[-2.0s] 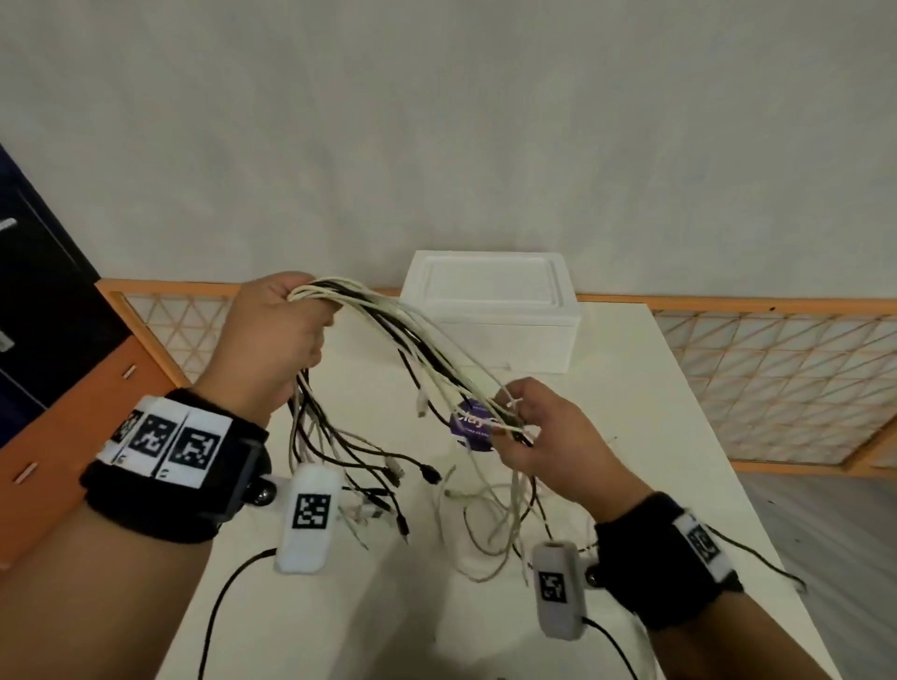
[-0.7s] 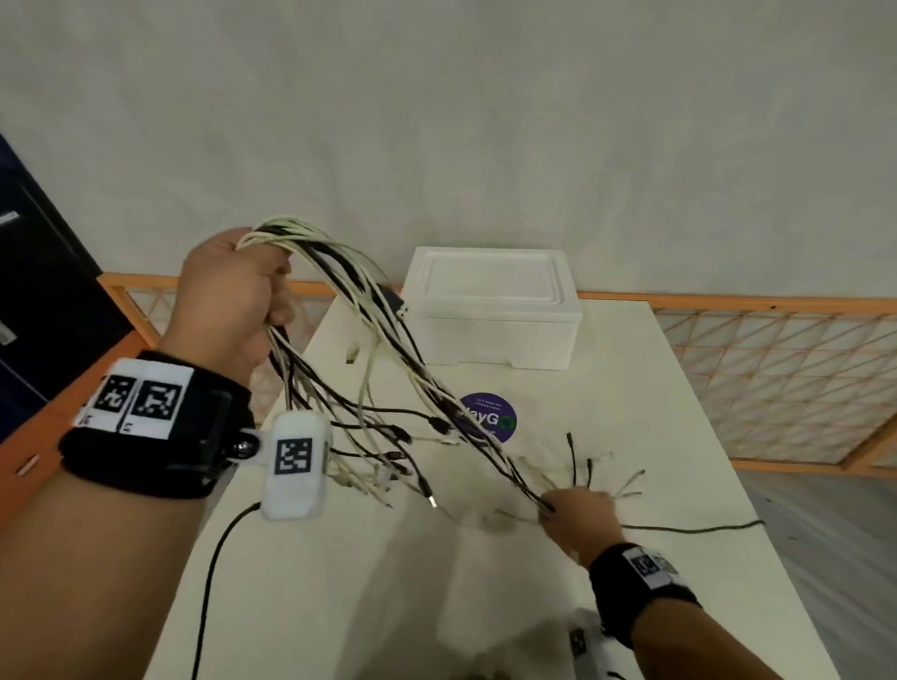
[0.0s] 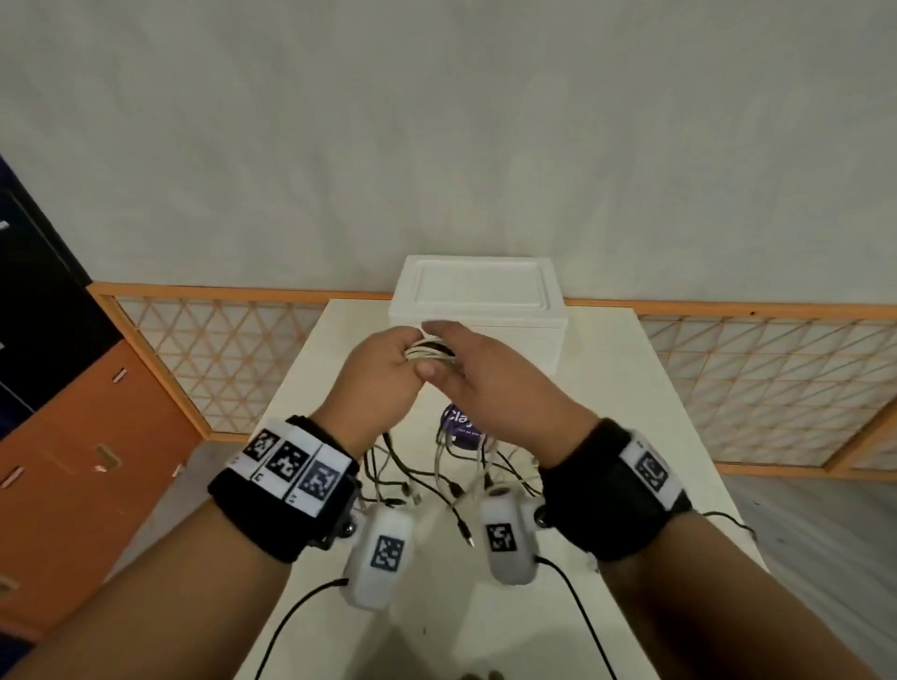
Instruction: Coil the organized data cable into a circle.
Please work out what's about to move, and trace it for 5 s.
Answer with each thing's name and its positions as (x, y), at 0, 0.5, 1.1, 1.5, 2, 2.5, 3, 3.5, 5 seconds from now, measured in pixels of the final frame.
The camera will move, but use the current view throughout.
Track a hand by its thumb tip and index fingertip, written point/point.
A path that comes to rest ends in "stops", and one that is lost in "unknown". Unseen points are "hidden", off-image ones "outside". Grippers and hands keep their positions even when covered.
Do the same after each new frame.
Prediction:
bundle of black and white data cables: (429, 351) (493, 363) (446, 443) (388, 474) (381, 455) (341, 439) (355, 422) (365, 425) (368, 496)
left hand: (429, 360)/(430, 370) (388, 435)/(380, 447) (386, 462)/(397, 455) (379, 479)/(375, 476) (394, 495)/(395, 430) (329, 392)/(351, 389) (365, 417)/(375, 402) (343, 390)/(375, 392) (380, 454)/(387, 448)
right hand: (416, 368)/(424, 336) (519, 352)/(547, 375) (437, 447)/(447, 395) (391, 481)/(431, 496) (384, 471)/(410, 480) (335, 463)/(351, 475) (350, 455)/(347, 437) (361, 452)/(359, 432) (316, 399)/(327, 416)

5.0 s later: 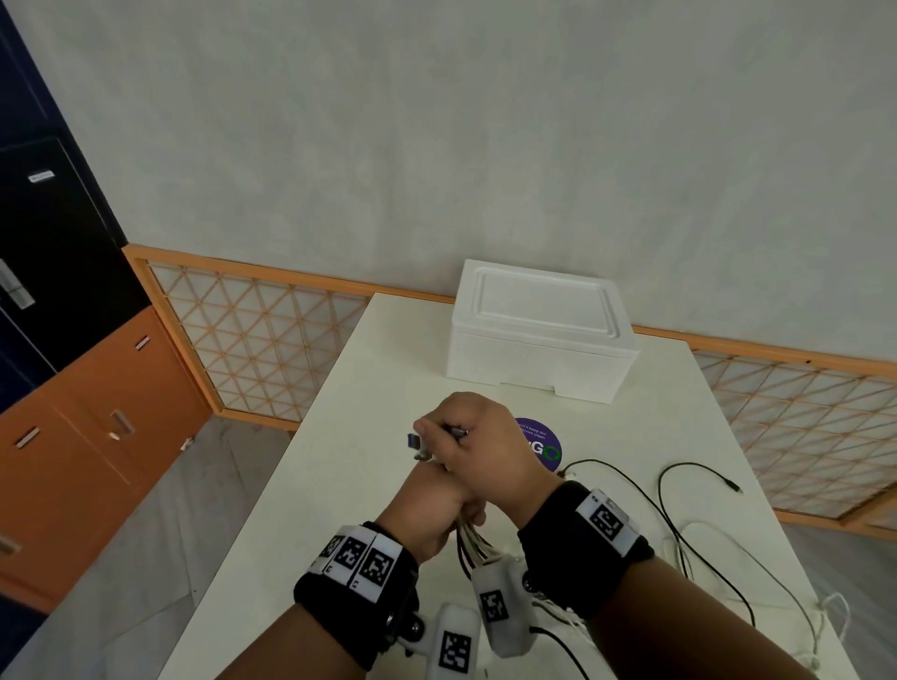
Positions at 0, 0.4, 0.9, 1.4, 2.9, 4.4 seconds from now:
bundle of black and white data cables: (468, 537) (460, 546) (454, 542) (419, 426) (435, 445) (444, 493)
left hand: (478, 490)/(484, 483) (465, 466)/(480, 481) (461, 450)/(472, 457) (455, 431)/(444, 414) (419, 406)/(450, 416) (438, 423)/(437, 444)
right hand: (417, 422)/(424, 441) (395, 463)/(381, 452) (386, 462)/(393, 399) (441, 460)/(442, 434) (450, 453)/(444, 419) (434, 449)/(450, 456)

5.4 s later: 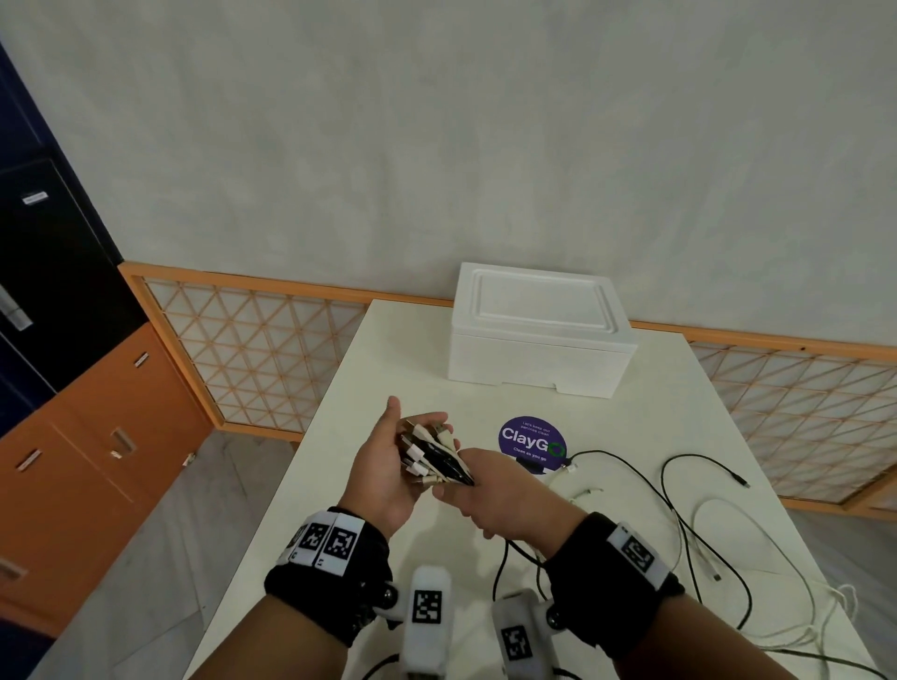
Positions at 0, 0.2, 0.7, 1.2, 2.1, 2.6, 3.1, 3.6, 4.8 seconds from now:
bundle of black and white data cables: (436, 457) (439, 454) (442, 456) (693, 541) (500, 465) (519, 438) (497, 425) (467, 425) (491, 438)
left hand: (403, 400)/(447, 419) (423, 413)/(447, 414) (438, 429)/(438, 443) (450, 417)/(442, 449) (517, 507)/(524, 436) (507, 461)/(494, 459) (549, 463)/(588, 442) (487, 444)/(515, 376) (541, 486)/(517, 505)
right hand: (433, 483)/(447, 484) (425, 478)/(446, 481) (417, 470)/(446, 462) (446, 463)/(453, 465) (499, 484)/(489, 485) (544, 455)/(555, 451) (493, 422)/(486, 407) (485, 527)/(499, 523) (480, 421)/(478, 410)

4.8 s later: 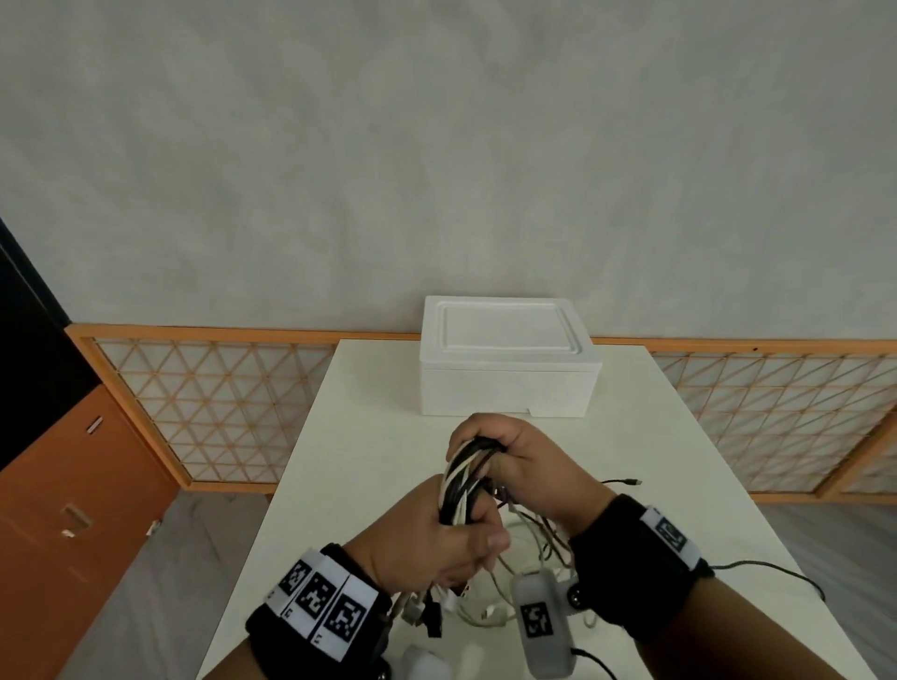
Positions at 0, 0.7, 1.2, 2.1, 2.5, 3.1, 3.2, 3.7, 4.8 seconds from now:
bundle of black and white data cables: (461, 484) (417, 500) (431, 507) (424, 469) (442, 529) (433, 531) (433, 530) (434, 538) (442, 521)
left hand: (514, 529)/(492, 553) (439, 452)/(467, 409) (474, 449)/(462, 415) (466, 471)/(449, 459) (436, 465)/(463, 558) (414, 450)/(482, 552) (402, 445)/(485, 547) (430, 464)/(502, 518) (483, 540)/(476, 557)
right hand: (448, 467)/(447, 454) (450, 499)/(441, 499) (476, 580)/(482, 571) (468, 554)/(468, 549) (459, 524)/(469, 526) (432, 491)/(435, 483) (429, 482)/(438, 481) (430, 476)/(440, 488) (424, 481)/(434, 471)

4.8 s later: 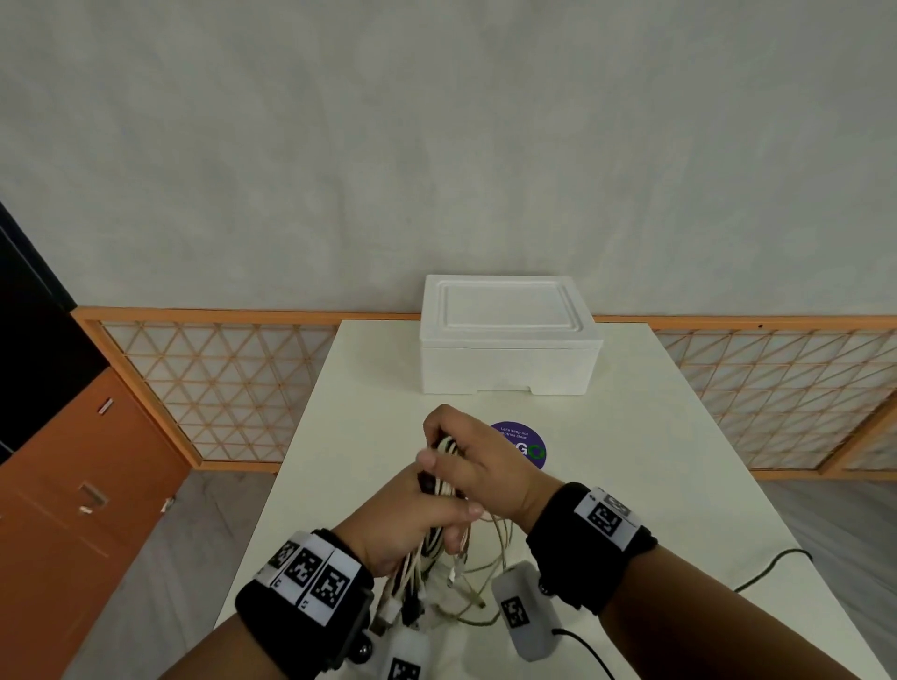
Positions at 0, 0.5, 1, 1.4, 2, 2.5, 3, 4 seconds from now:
bundle of black and white data cables: (437, 491) (423, 448) (404, 469) (394, 462) (447, 465) (409, 474) (411, 450) (417, 520)
left hand: (478, 510)/(470, 524) (430, 464)/(397, 486) (394, 481)/(398, 466) (395, 475)/(392, 468) (481, 509)/(467, 514) (437, 451)/(452, 402) (450, 431)/(447, 417) (413, 418)/(437, 520)
right hand: (419, 453)/(430, 444) (531, 457)/(529, 450) (523, 508)/(518, 437) (454, 514)/(481, 514) (464, 421)/(467, 418) (436, 487)/(436, 497) (440, 520)/(449, 521) (440, 458)/(427, 466)

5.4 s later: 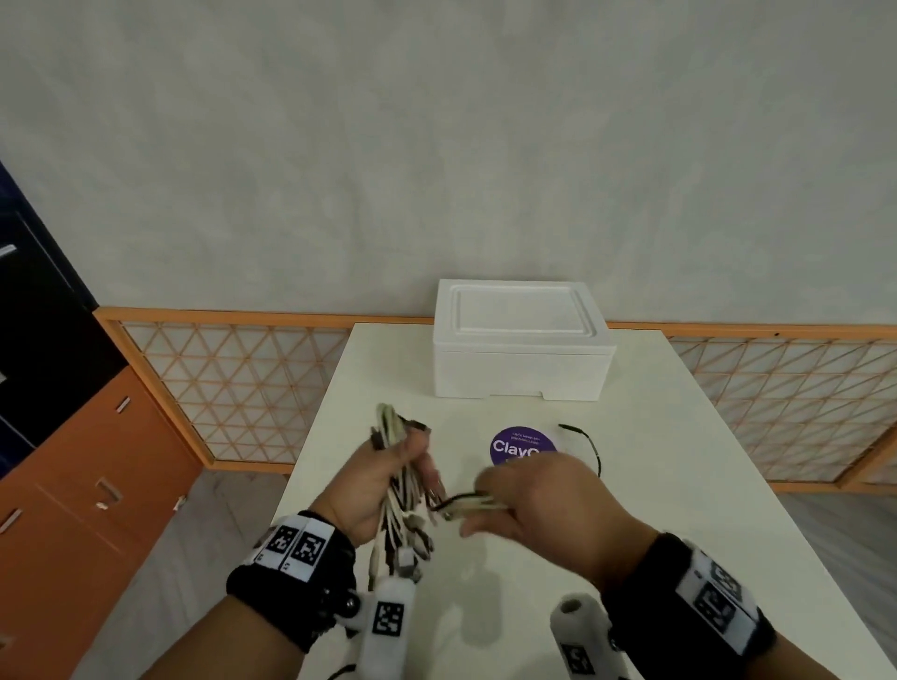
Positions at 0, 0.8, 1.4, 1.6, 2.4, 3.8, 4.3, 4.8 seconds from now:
bundle of black and white data cables: (402, 488) (442, 489) (429, 477) (420, 469) (441, 453) (452, 473) (427, 459) (423, 457)
left hand: (424, 447)/(433, 455) (417, 508)/(422, 502) (420, 490)/(412, 483) (418, 485)/(413, 479) (458, 477)/(445, 467) (500, 490)/(517, 479) (476, 416)/(475, 404) (456, 468)/(442, 481)
right hand: (460, 527)/(484, 496) (443, 546)/(444, 468) (485, 532)/(491, 495) (478, 510)/(482, 425) (461, 497)/(458, 495) (438, 477)/(429, 462) (448, 515)/(448, 507) (463, 522)/(465, 503)

